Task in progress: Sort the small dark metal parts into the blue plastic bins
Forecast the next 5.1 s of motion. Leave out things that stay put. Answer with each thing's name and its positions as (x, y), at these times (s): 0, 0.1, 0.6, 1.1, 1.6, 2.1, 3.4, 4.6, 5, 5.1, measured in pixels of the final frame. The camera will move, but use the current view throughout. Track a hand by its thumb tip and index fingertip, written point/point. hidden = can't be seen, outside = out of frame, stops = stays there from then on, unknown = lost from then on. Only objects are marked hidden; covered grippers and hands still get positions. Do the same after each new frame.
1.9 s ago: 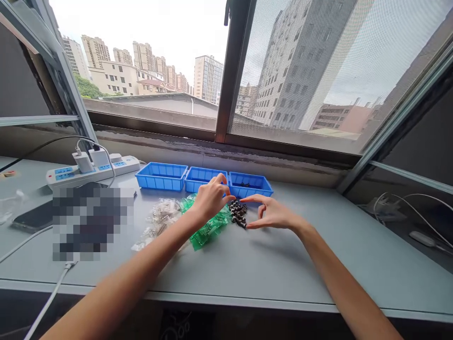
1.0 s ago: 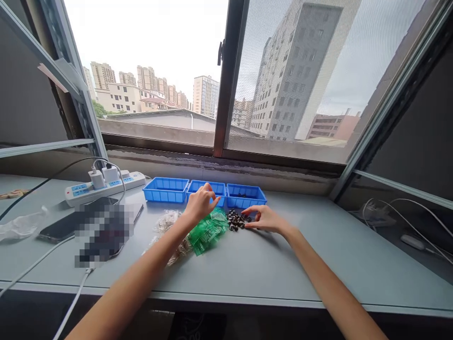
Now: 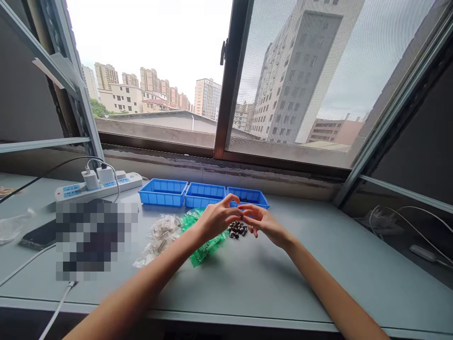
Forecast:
small dark metal part: (241, 213) (241, 214) (239, 212) (240, 212) (257, 200) hidden hidden hidden hidden hidden
left hand: (240, 218)/(240, 218) (239, 218)/(241, 217) (239, 214)/(241, 214) (238, 215)/(237, 212) (232, 208)/(232, 212) (233, 211)/(229, 214) (230, 213)/(229, 216) (232, 218)/(232, 221) (232, 221)/(230, 224) (233, 225)/(229, 224)
right hand: (240, 218)/(234, 210) (241, 218)/(234, 209) (240, 216)/(234, 208) (241, 213)/(233, 212) (255, 200)/(255, 201) (255, 202)/(256, 201) (245, 222)/(245, 219) (247, 228)/(244, 225) (245, 236)/(242, 227) (246, 232)/(242, 227)

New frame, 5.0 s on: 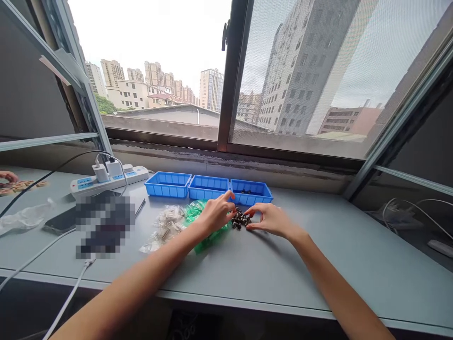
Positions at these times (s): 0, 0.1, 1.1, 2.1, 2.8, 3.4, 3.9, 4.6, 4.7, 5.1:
small dark metal part: hidden hidden (248, 214) (241, 209) (241, 205) (239, 205) (242, 200) (269, 189) (270, 189) hidden
left hand: (234, 212)/(232, 215) (235, 215)/(231, 215) (236, 209)/(234, 210) (240, 215)/(236, 207) (238, 207)/(238, 204) (239, 208)/(234, 204) (240, 201)/(239, 197) (241, 200)/(233, 196) (240, 199)/(235, 194) (237, 202)/(233, 197)
right hand: (247, 226)/(244, 218) (248, 223)/(244, 218) (251, 215)/(250, 217) (243, 212)/(239, 205) (239, 206)/(237, 200) (238, 205)/(239, 197) (242, 199)/(239, 194) (270, 185)/(263, 188) (271, 185)/(266, 188) (260, 191)/(261, 194)

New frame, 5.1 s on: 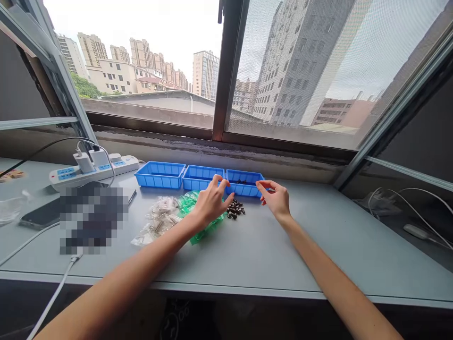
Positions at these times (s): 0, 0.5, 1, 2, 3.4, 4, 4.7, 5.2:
small dark metal part: hidden hidden hidden hidden (244, 190) (241, 193) (241, 190) (252, 185)
left hand: (233, 193)/(229, 188) (230, 192)/(226, 189) (229, 192)/(226, 190) (231, 202)/(232, 205) (243, 200)/(236, 194) (238, 197)/(237, 192) (241, 195)/(239, 191) (234, 196)/(232, 199)
right hand: (255, 181)/(256, 185) (253, 183)/(255, 187) (240, 215)/(247, 212) (241, 211)/(239, 206) (244, 189)/(243, 196) (241, 193)/(235, 195) (243, 196)/(237, 190) (252, 182)/(248, 186)

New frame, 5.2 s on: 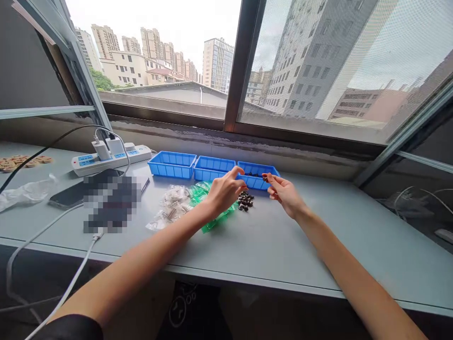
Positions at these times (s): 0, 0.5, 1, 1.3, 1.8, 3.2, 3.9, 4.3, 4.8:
left hand: (245, 187)/(243, 190) (247, 193)/(239, 192) (247, 185)/(241, 186) (246, 184)/(240, 187) (249, 185)/(242, 189) (246, 193)/(241, 195) (244, 196)/(241, 195) (244, 197)/(240, 193) (241, 187)/(242, 186)
right hand: (265, 173)/(260, 178) (268, 173)/(269, 178) (258, 183)/(259, 176) (250, 196)/(250, 193) (251, 202)/(246, 197) (249, 197)/(250, 197) (247, 193)/(249, 194) (246, 188)/(243, 187) (245, 190)/(241, 184)

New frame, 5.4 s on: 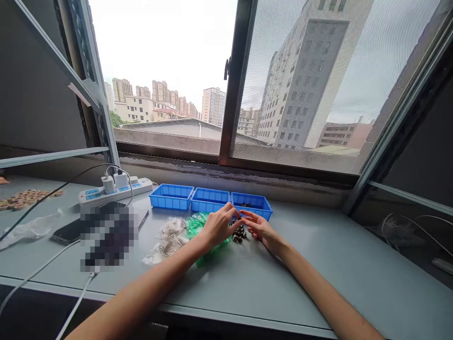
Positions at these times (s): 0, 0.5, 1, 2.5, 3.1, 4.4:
small dark metal part: (241, 217) (254, 209) (250, 211) hidden hidden hidden
small dark metal part: hidden hidden hidden hidden (247, 230) (245, 212)
left hand: (242, 221)/(238, 217) (242, 220)/(236, 225) (245, 222)/(237, 229) (242, 217)/(240, 218) (242, 218)/(240, 218) (244, 216)/(242, 213)
right hand: (241, 219)/(238, 213) (254, 206)/(249, 209) (250, 207)/(249, 211) (244, 242)/(239, 228) (245, 230)/(247, 231) (246, 216)/(242, 207)

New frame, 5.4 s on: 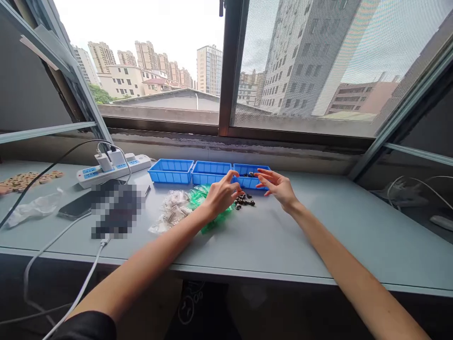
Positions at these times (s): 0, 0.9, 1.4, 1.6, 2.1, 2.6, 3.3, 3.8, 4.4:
small dark metal part: hidden (246, 197) (244, 189) (245, 187) (246, 182) (247, 181) (253, 177) (268, 174) hidden
left hand: (242, 190)/(238, 193) (243, 192)/(239, 193) (248, 194)/(244, 189) (246, 192)/(245, 188) (247, 189)/(242, 184) (245, 186)/(244, 181) (244, 190)/(239, 189) (242, 190)/(240, 192) (240, 192)/(234, 200)
right hand: (258, 176)/(255, 172) (246, 200)/(246, 197) (242, 189)/(237, 189) (243, 189)/(239, 187) (247, 187)/(242, 180) (249, 184)/(246, 179) (253, 177)/(248, 177) (266, 171)/(266, 174) (261, 174)/(261, 174)

